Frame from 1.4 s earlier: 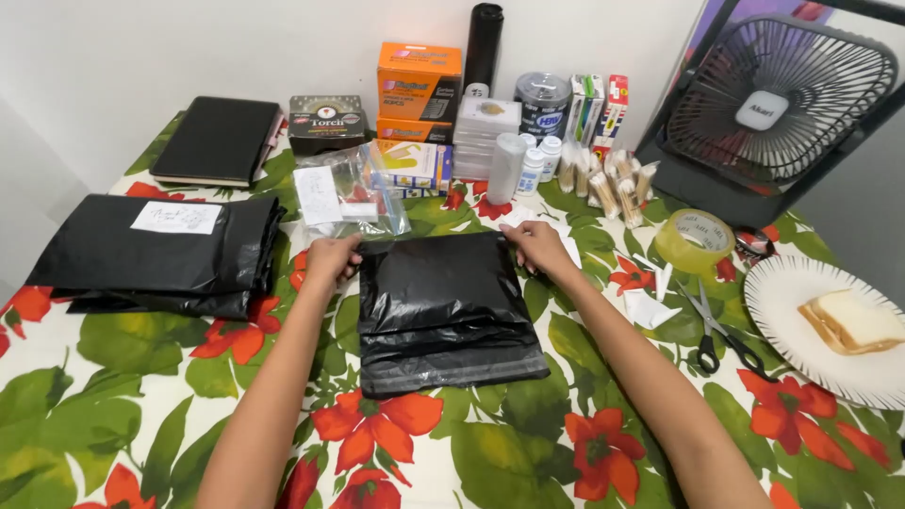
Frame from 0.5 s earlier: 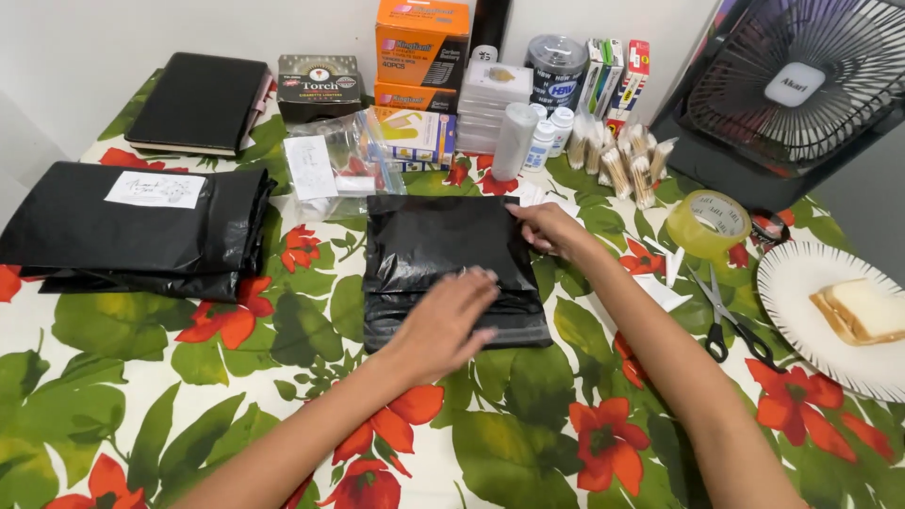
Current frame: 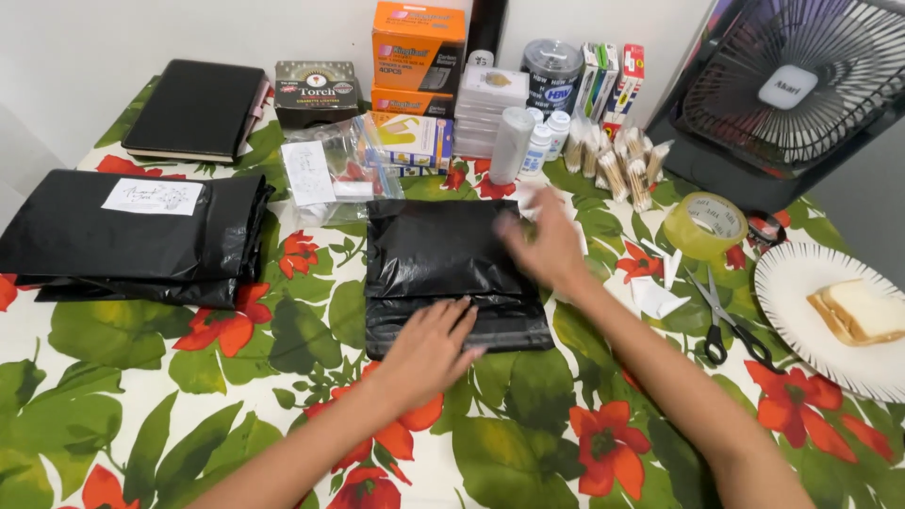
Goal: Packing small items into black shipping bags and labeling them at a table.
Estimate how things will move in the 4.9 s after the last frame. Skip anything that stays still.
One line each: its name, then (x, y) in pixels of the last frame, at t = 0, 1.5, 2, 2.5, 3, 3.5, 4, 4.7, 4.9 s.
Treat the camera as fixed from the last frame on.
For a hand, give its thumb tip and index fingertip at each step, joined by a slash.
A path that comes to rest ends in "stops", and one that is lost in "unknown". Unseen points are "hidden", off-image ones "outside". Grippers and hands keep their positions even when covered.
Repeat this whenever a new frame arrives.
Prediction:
clear adhesive backing strip: hidden (470, 342) (458, 342) (456, 343) (456, 345) (443, 347) (443, 347) hidden hidden
left hand: (477, 354)/(476, 313) (438, 326)/(427, 327) (385, 269)/(382, 287) (367, 281)/(363, 292) (364, 287)/(362, 301) (401, 319)/(403, 302) (382, 354)/(379, 310) (368, 368)/(375, 315) (369, 370)/(375, 322)
right hand: (494, 220)/(521, 205) (478, 284)/(446, 269) (526, 282)/(527, 279) (540, 273)/(547, 282) (538, 281)/(546, 291) (513, 312)/(504, 299) (477, 371)/(457, 358) (389, 348)/(381, 332) (382, 355)/(369, 338)

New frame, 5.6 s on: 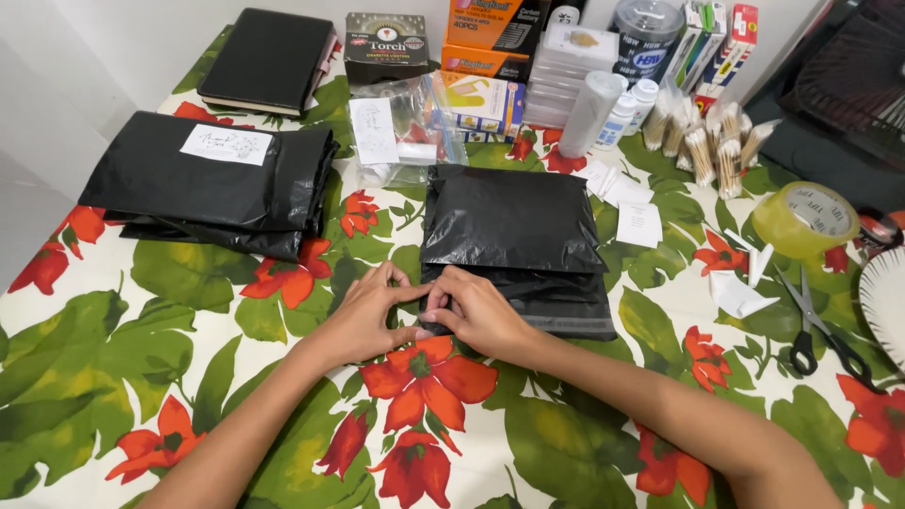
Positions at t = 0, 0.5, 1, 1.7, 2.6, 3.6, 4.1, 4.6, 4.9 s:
clear adhesive backing strip: (537, 324) (540, 325) (543, 325) (523, 325) (684, 362) (761, 182) hidden hidden hidden
left hand: (426, 341)/(434, 292) (427, 341)/(433, 286) (420, 348)/(426, 300) (426, 323)/(431, 294) (426, 327)/(430, 281) (410, 277)/(414, 264) (425, 234)/(418, 263) (434, 254)/(429, 262) (433, 255)/(428, 263)
right hand: (431, 315)/(432, 311) (432, 318)/(429, 307) (427, 322)/(430, 315) (468, 370)/(473, 368) (808, 454)/(835, 465) (787, 135)/(798, 134) (738, 199)/(740, 184) (603, 267)/(605, 279) (605, 261)/(609, 274)

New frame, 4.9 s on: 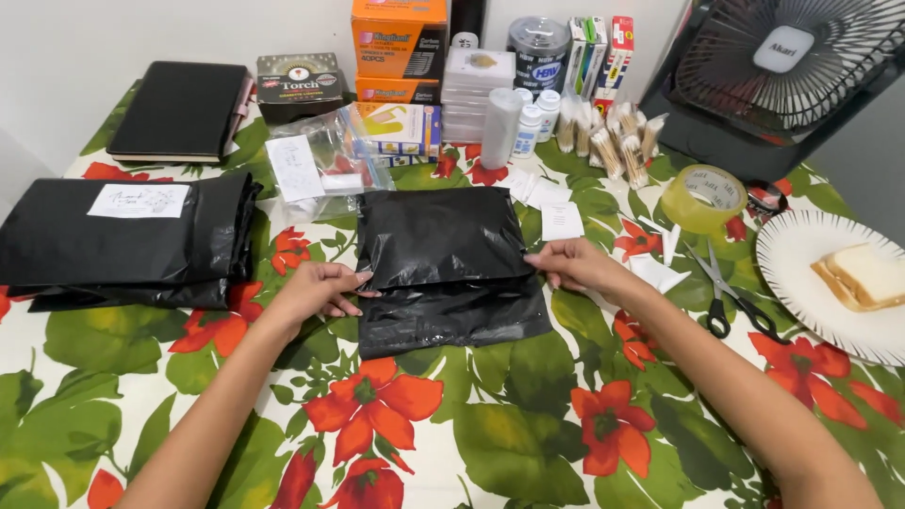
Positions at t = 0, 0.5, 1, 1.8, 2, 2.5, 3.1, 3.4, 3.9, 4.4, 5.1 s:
black plastic shipping bag: (447, 269) (445, 271) (445, 270) (445, 262) (443, 264) (439, 257) (438, 249) (443, 256) (442, 257) (440, 260) (446, 255)
small white paper slip: (561, 221) (561, 221) (564, 221) (582, 256) (515, 312) (487, 309) (469, 284) (469, 335) (452, 272) hidden hidden
left hand: (366, 279)/(363, 288) (366, 279)/(367, 290) (354, 266)/(350, 274) (445, 320)/(433, 310) (459, 338)/(454, 327) (450, 295)/(455, 292) (440, 278)/(458, 270) (438, 283)/(456, 267) (432, 297)/(453, 260) (428, 299)/(444, 247) (415, 270)/(434, 248)
right hand: (529, 260)/(536, 273) (575, 313)/(577, 306) (563, 226)/(568, 199) (583, 265)/(590, 256) (534, 318)/(529, 317) (502, 310)/(503, 314) (483, 279)/(495, 287) (484, 327)/(493, 327) (469, 272)/(463, 272) (475, 274)/(455, 266) (454, 272)/(450, 273)

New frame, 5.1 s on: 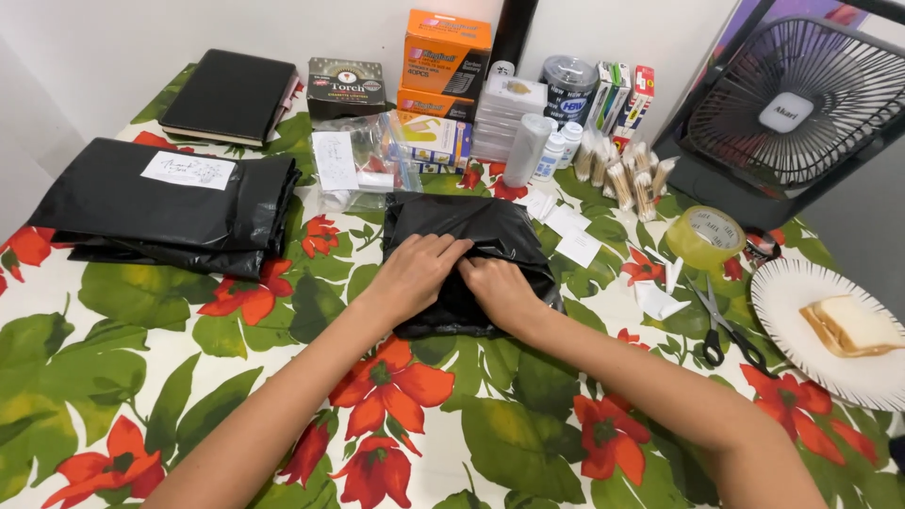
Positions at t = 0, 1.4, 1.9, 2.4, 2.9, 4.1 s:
black plastic shipping bag: (468, 259) (473, 281) (479, 288) (481, 286) (486, 298) (479, 321)
left hand: (443, 265)/(465, 246) (458, 311)/(474, 257) (409, 350)/(431, 334) (409, 353)/(398, 360) (391, 363)/(405, 359) (395, 459)/(397, 356)
right hand: (476, 274)/(471, 274) (507, 273)/(516, 245) (589, 313)/(580, 291) (576, 349)/(558, 342) (594, 369)/(581, 334) (587, 361)/(559, 342)

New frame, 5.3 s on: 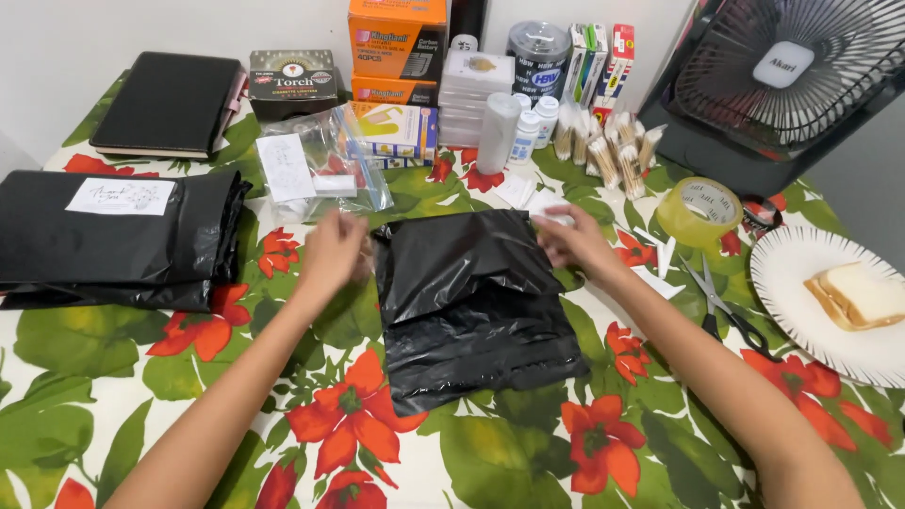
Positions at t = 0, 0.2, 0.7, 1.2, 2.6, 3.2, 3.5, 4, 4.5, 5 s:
black plastic shipping bag: (471, 305) (472, 305) (473, 312) (463, 297) (455, 293) stops
left hand: (379, 225)/(364, 237) (394, 285)/(390, 329) (398, 305)/(368, 308) (451, 304)/(452, 249) (366, 302)/(360, 301) (368, 305)/(365, 299) (358, 311)/(351, 296) (351, 362)/(357, 342) (397, 402)/(414, 338) (357, 349)/(388, 316)
right hand: (535, 219)/(546, 213) (548, 279)/(549, 251) (551, 272)/(558, 230) (481, 313)/(455, 270) (548, 283)/(555, 310) (544, 297)/(545, 306) (549, 301)/(553, 311) (584, 327)/(560, 335) (563, 337)/(567, 322) (546, 318)/(528, 298)

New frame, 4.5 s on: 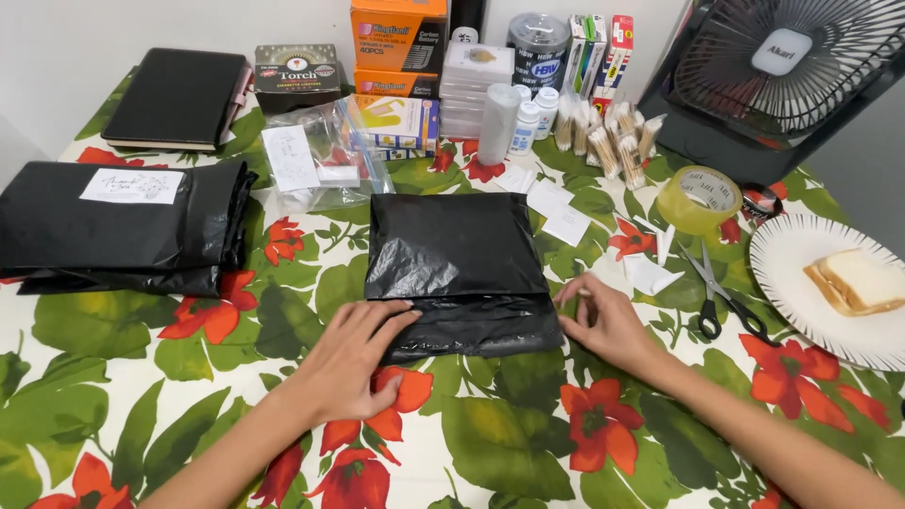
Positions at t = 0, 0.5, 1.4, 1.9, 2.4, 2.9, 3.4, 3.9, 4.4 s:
black plastic shipping bag: (460, 274) (457, 268) (458, 260) (449, 245) stops
left hand: (398, 378)/(414, 317) (360, 329)/(390, 297) (406, 315)/(415, 302) (397, 280)/(396, 278) (384, 264)/(379, 270) (378, 257)/(371, 267) (377, 248)/(367, 255) (370, 243)/(361, 232) (459, 295)/(444, 237)
right hand: (561, 319)/(565, 304) (543, 299)/(525, 279) (535, 293)/(526, 251) (534, 279)/(538, 234) (534, 260)/(541, 227) (537, 260)/(547, 228) (537, 253)/(549, 226) (536, 248)/(548, 222) (451, 312)/(444, 254)

